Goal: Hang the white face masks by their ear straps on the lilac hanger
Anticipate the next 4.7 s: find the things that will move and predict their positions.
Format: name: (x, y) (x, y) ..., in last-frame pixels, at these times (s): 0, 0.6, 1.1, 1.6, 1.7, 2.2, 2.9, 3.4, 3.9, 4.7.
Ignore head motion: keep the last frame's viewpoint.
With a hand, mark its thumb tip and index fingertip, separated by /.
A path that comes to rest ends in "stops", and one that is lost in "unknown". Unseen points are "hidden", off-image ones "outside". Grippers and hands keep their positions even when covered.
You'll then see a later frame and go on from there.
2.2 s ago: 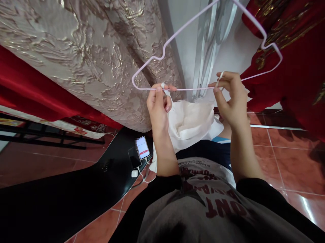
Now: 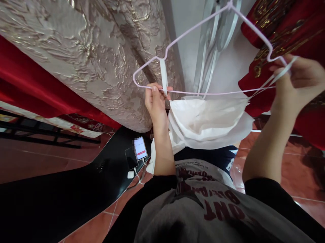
white fabric mask with straps: (209, 122) (201, 126) (197, 126) (187, 122) (187, 120) (200, 128) (213, 126) (187, 124) (185, 125) (195, 126)
left hand: (151, 83)/(160, 92) (155, 83)/(162, 93) (166, 91)/(173, 94) (138, 81)/(134, 76) (149, 84)/(155, 83) (156, 82)/(164, 94) (158, 81)/(165, 94) (152, 91)/(156, 88) (135, 82)/(136, 79) (152, 71)/(155, 70)
right hand: (277, 69)/(284, 58) (219, 96)/(217, 81) (206, 103)/(200, 95) (204, 106)/(198, 97) (201, 107)/(196, 97) (241, 92)/(246, 81) (300, 90)/(311, 77) (208, 102)/(213, 88) (211, 103)/(215, 90) (207, 105)/(208, 96)

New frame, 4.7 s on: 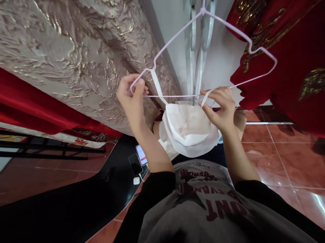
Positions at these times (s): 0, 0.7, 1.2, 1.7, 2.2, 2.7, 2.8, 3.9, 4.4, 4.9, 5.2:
lilac wire hanger: (204, 59) (206, 56) (204, 57) (206, 58) (208, 58) (199, 58) (197, 58) (201, 57) (207, 58) (209, 56) (209, 56)
white fabric mask with straps: (189, 127) (206, 121) (194, 126) (189, 125) (181, 122) (192, 125) (190, 125) (186, 125) (183, 127) (192, 128) (193, 126)
left hand: (140, 78)/(142, 77) (143, 88)/(151, 95) (143, 89)/(152, 96) (161, 99)/(168, 105) (117, 95)/(120, 88) (138, 90)/(147, 98) (137, 90)/(146, 98) (145, 95)/(148, 97) (135, 88)/(139, 78) (140, 76)/(147, 79) (142, 91)/(152, 93)
right hand: (198, 105)/(198, 95) (268, 72)/(281, 54) (237, 75)/(247, 52) (201, 100)/(194, 96) (205, 101)/(198, 97) (239, 82)/(242, 67) (238, 80)/(235, 72) (217, 91)/(213, 76) (229, 92)/(223, 75) (228, 94)/(221, 79) (226, 91)/(225, 72)

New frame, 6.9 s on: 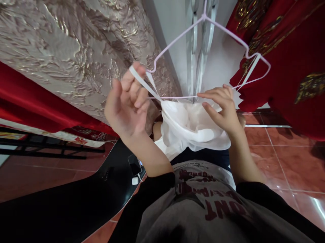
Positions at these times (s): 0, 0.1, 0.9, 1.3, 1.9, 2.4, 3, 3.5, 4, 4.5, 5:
lilac wire hanger: (202, 62) (202, 63) (191, 62) (192, 62) (201, 62) (207, 61) (206, 62) (208, 61) (206, 61) (206, 60) (203, 60)
white fabric mask with straps: (192, 124) (188, 123) (195, 125) (194, 126) (205, 127) (180, 125) (189, 129) (193, 128) (208, 123) (198, 127) (193, 125)
left hand: (112, 77)/(138, 71) (106, 83)/(120, 74) (149, 89)/(158, 98) (148, 88)/(157, 99) (155, 89)/(161, 99) (125, 87)/(134, 84) (151, 71)/(152, 77) (145, 89)/(150, 93) (137, 88)/(145, 96) (138, 88)/(144, 97) (143, 92)/(150, 96)
right hand: (202, 104)/(196, 98) (203, 105)/(196, 98) (231, 89)/(237, 76) (237, 79)/(235, 75) (264, 82)/(267, 74) (209, 100)/(208, 92) (204, 104)/(205, 94) (209, 102)/(211, 90) (263, 73)/(275, 55) (232, 74)/(248, 58) (193, 104)/(188, 95)

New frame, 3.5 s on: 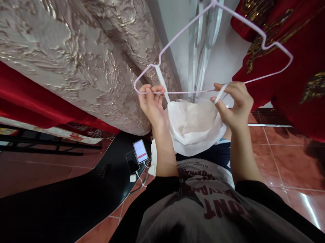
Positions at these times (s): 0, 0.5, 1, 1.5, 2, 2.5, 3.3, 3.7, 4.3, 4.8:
lilac wire hanger: (213, 54) (211, 55) (212, 54) (208, 53) (211, 55) (210, 54) (202, 54) (205, 54) (208, 54) (215, 53)
white fabric mask with straps: (195, 126) (210, 121) (200, 126) (194, 123) (195, 126) (181, 121) (194, 124) (202, 119) (188, 123) (182, 125)
left hand: (144, 83)/(149, 89) (136, 83)/(144, 92) (137, 83)/(143, 92) (142, 87)/(150, 91) (167, 95)/(174, 101) (116, 85)/(124, 79) (150, 85)/(157, 91) (149, 84)/(156, 92) (148, 91)/(151, 93) (135, 84)/(130, 77)
right hand: (212, 99)/(215, 87) (271, 69)/(285, 50) (238, 70)/(256, 53) (195, 101)/(190, 92) (199, 102)/(194, 93) (199, 103)/(193, 94) (237, 80)/(238, 77) (303, 50)/outside (215, 95)/(206, 91) (217, 96)/(212, 88)

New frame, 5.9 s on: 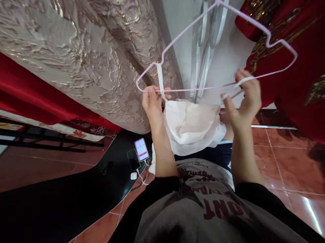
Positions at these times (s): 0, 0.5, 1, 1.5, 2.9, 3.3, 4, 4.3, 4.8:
lilac wire hanger: (217, 51) (215, 53) (212, 54) (211, 54) (206, 53) (210, 53) (219, 52) (216, 53) (216, 54)
white fabric mask with straps: (192, 126) (211, 121) (200, 122) (195, 124) (195, 122) (209, 125) (183, 122) (189, 126) (194, 127)
left hand: (150, 84)/(158, 92) (143, 82)/(151, 94) (144, 83)/(153, 93) (157, 90)/(167, 96) (145, 82)/(159, 93) (149, 81)/(161, 94) (130, 94)/(134, 92) (160, 72)/(160, 67) (146, 81)/(154, 89)
right hand: (220, 97)/(229, 79) (274, 73)/(293, 52) (231, 86)/(229, 72) (206, 99)/(201, 93) (254, 61)/(261, 45) (307, 73)/(311, 67) (208, 97)/(208, 93) (205, 99)/(206, 95) (207, 98)/(207, 85)

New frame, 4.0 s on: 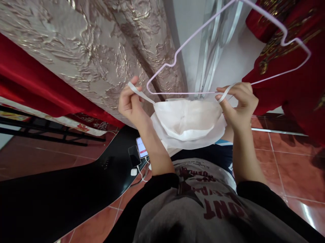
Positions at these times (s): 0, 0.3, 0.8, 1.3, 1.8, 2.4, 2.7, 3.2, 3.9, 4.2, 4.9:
lilac wire hanger: (231, 51) (227, 53) (227, 54) (223, 52) (221, 52) (224, 53) (228, 53) (225, 53) (217, 52) stops
white fabric mask with straps: (188, 122) (194, 125) (198, 126) (216, 123) (206, 123) (202, 125) (202, 123) (197, 122) (200, 125) stops
left hand: (137, 90)/(142, 88) (169, 69)/(170, 64) (154, 78)/(161, 87) (153, 82)/(161, 90) (148, 81)/(156, 87) (154, 80)/(160, 88) (168, 90)/(173, 93) (123, 71)/(142, 65) (159, 80)/(165, 89) (156, 80)/(163, 88) (155, 80)/(163, 89)
right hand: (215, 97)/(215, 94) (212, 99)/(213, 96) (214, 98)/(215, 85) (285, 81)/(307, 61) (271, 63)/(274, 58) (254, 83)/(276, 54) (203, 100)/(200, 91) (205, 104)/(199, 92) (243, 95)/(242, 92) (234, 94)/(237, 91) (253, 85)/(251, 80)

